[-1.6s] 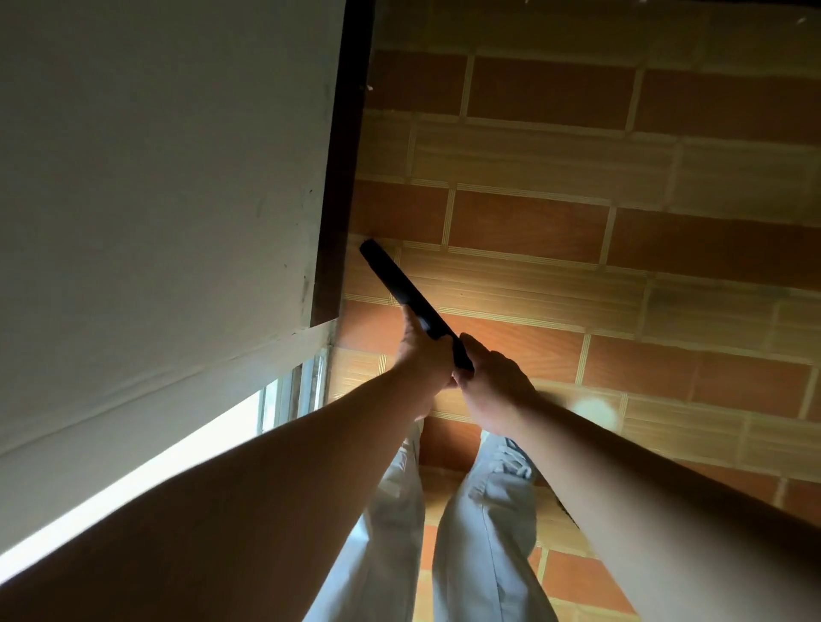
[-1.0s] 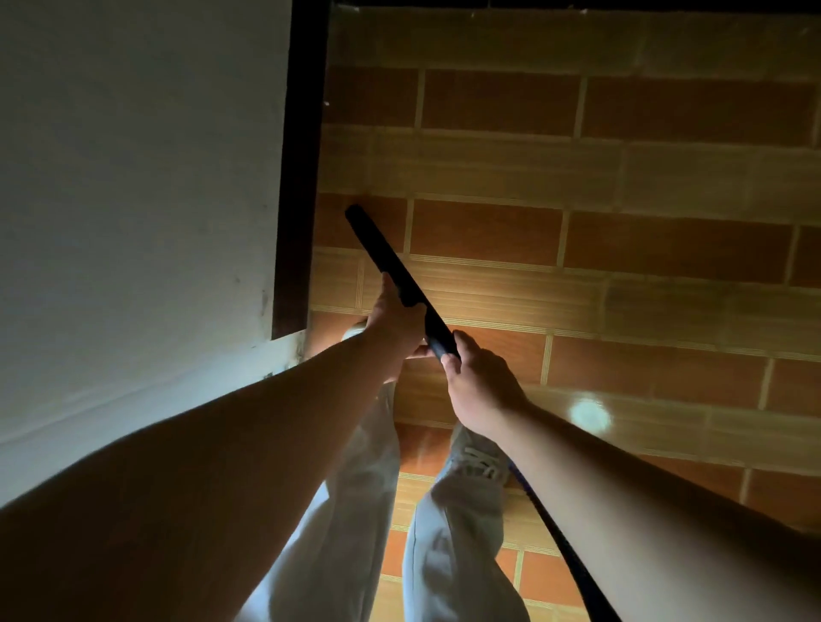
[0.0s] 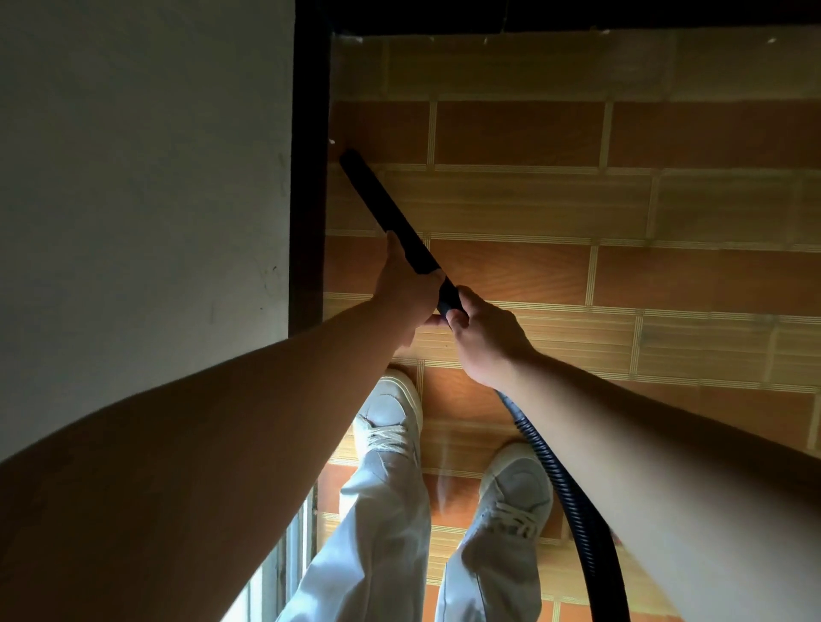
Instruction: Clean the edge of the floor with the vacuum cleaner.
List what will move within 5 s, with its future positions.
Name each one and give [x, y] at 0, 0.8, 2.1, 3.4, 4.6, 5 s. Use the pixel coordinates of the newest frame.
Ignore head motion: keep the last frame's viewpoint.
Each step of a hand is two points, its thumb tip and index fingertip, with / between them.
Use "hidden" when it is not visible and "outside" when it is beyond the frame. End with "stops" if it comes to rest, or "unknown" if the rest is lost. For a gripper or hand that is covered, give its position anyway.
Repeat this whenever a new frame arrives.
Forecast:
black vacuum hose with crevice nozzle: [425, 263] [417, 250] [431, 232] [424, 216] [475, 241] [475, 241]
left hand: [437, 279]/[404, 238] [428, 265]/[399, 218] [429, 208]/[396, 152] [419, 189]/[386, 140] [479, 208]/[449, 151] [482, 207]/[455, 148]
right hand: [454, 304]/[449, 289] [443, 293]/[437, 284] [438, 249]/[431, 241] [432, 228]/[424, 225] [480, 255]/[473, 248] [481, 252]/[469, 249]

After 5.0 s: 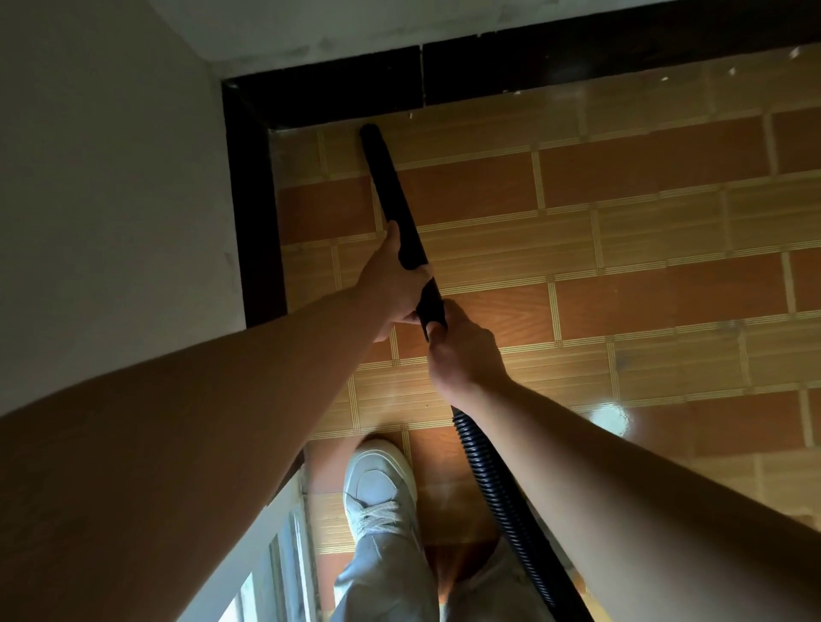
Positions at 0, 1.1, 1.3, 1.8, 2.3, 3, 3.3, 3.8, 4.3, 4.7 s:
black vacuum hose with crevice nozzle: [430, 303] [478, 297] [478, 286] [493, 289] [507, 287] [594, 297] [595, 263] [589, 271] [597, 287] [622, 302]
left hand: [430, 270]/[395, 218] [480, 269]/[443, 217] [481, 258]/[444, 207] [495, 264]/[459, 211] [513, 262]/[476, 209] [602, 272]/[559, 212] [605, 235]/[566, 177] [596, 245]/[566, 191] [605, 264]/[572, 211] [629, 278]/[597, 224]
right hand: [436, 315]/[425, 311] [480, 308]/[476, 314] [481, 295]/[477, 305] [496, 300]/[491, 307] [512, 295]/[506, 305] [600, 310]/[590, 318] [601, 270]/[590, 284] [590, 282]/[582, 294] [605, 299]/[595, 306] [629, 312]/[616, 321]

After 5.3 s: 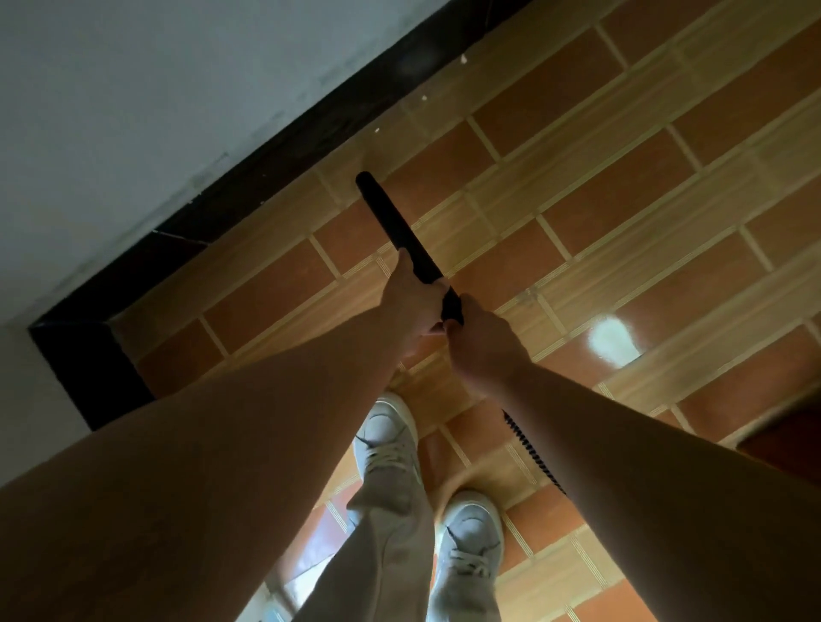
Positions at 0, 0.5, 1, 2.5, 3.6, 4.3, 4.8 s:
black vacuum hose with crevice nozzle: [450, 305] [456, 269] [458, 265] [529, 216] [453, 260] [554, 207] [555, 198]
left hand: [448, 285]/[406, 245] [455, 247]/[412, 209] [450, 241]/[408, 212] [523, 196]/[477, 162] [443, 245]/[410, 221] [540, 184]/[501, 152] [551, 175]/[512, 135]
right hand: [451, 315]/[448, 312] [458, 288]/[452, 257] [459, 274]/[460, 241] [525, 229]/[515, 207] [470, 271]/[455, 263] [564, 204]/[547, 186] [564, 196]/[555, 171]

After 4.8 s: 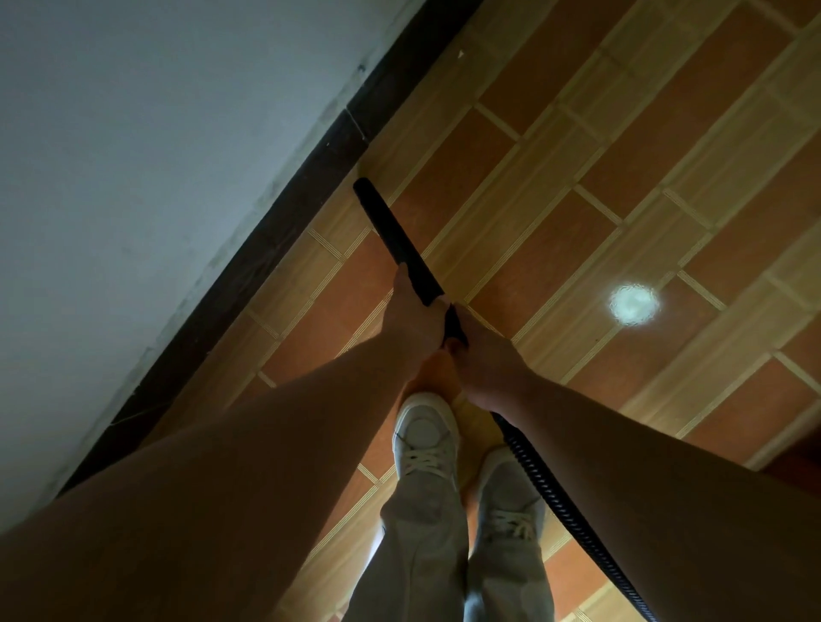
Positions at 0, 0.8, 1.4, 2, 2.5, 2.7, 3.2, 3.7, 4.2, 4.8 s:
black vacuum hose with crevice nozzle: [453, 323] [543, 283] [580, 244] [557, 200] [542, 212] [527, 227] [544, 219] [517, 244] [503, 268] [612, 189]
left hand: [443, 300]/[401, 261] [538, 260]/[500, 211] [575, 222]/[548, 183] [551, 174]/[526, 146] [523, 191]/[501, 160] [505, 211]/[479, 187] [519, 200]/[492, 175] [495, 228]/[468, 207] [481, 252]/[461, 239] [599, 166]/[573, 132]
right hand: [453, 331]/[446, 297] [548, 291]/[537, 258] [591, 252]/[578, 222] [564, 199]/[562, 170] [554, 208]/[535, 182] [537, 217]/[516, 194] [555, 211]/[538, 185] [528, 241]/[502, 213] [514, 272]/[489, 243] [625, 185]/[609, 160]

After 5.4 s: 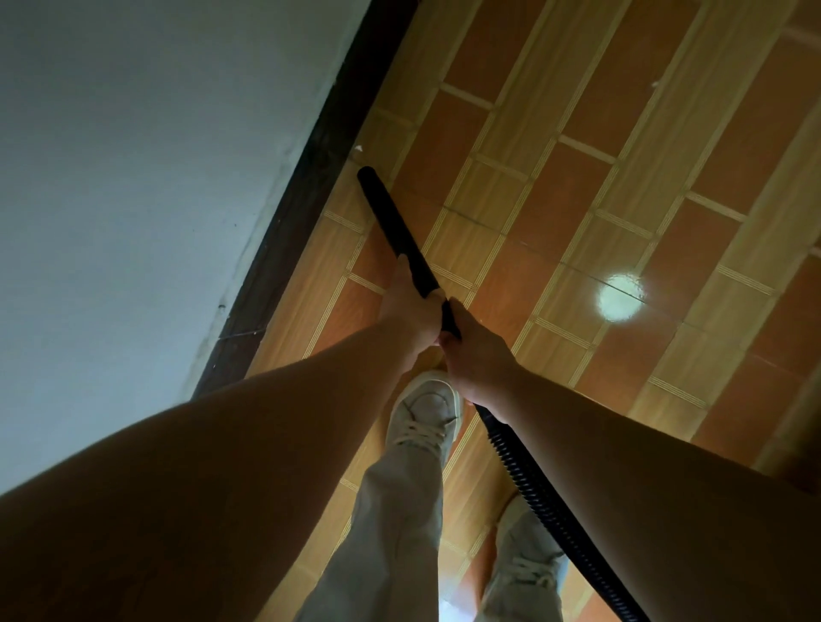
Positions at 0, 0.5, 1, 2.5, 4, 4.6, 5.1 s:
black vacuum hose with crevice nozzle: [448, 317] [434, 293] [453, 293] [438, 347] [379, 473] [348, 520] [343, 557]
left hand: [438, 295]/[404, 253] [428, 272]/[391, 229] [445, 272]/[410, 227] [422, 327]/[382, 299] [363, 450]/[332, 422] [333, 501]/[292, 470] [328, 539]/[291, 508]
right hand: [449, 329]/[438, 299] [434, 303]/[428, 267] [452, 301]/[446, 267] [441, 369]/[420, 350] [372, 499]/[355, 479] [343, 549]/[328, 529] [338, 589]/[324, 567]

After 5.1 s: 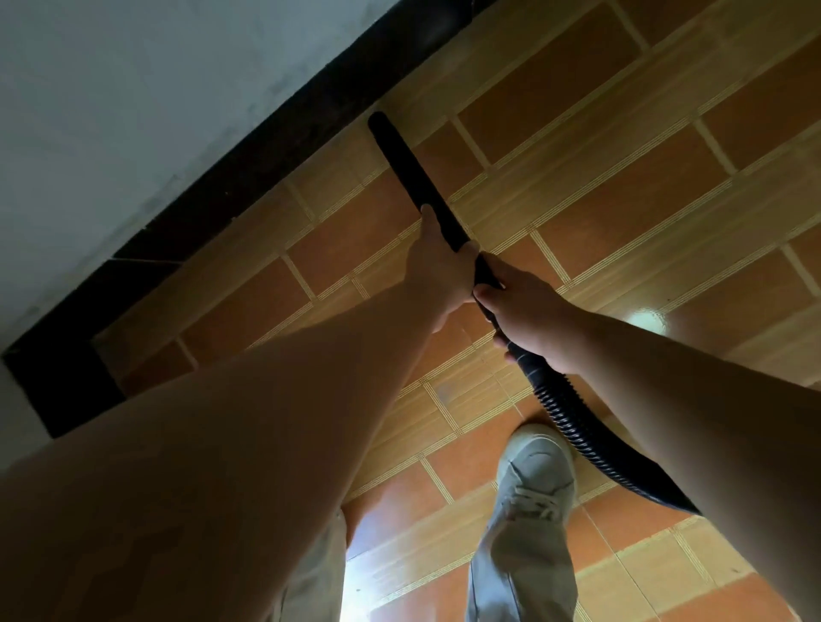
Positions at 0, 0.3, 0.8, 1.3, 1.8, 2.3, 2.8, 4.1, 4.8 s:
black vacuum hose with crevice nozzle: [484, 272] [448, 284] [400, 311] [348, 346] [300, 373] [260, 395] [217, 421] [203, 437] [243, 493]
left hand: [472, 248]/[431, 210] [435, 262]/[404, 229] [389, 287]/[356, 250] [336, 323]/[299, 283] [290, 352]/[251, 317] [247, 374]/[218, 346] [200, 405]/[174, 380] [186, 424]/[159, 405] [231, 480]/[190, 465]
right hand: [479, 288]/[465, 266] [442, 300]/[426, 278] [392, 327]/[378, 306] [336, 364]/[325, 341] [290, 392]/[279, 368] [245, 415]/[239, 396] [205, 440]/[201, 417] [189, 454]/[180, 432] [226, 521]/[215, 506]

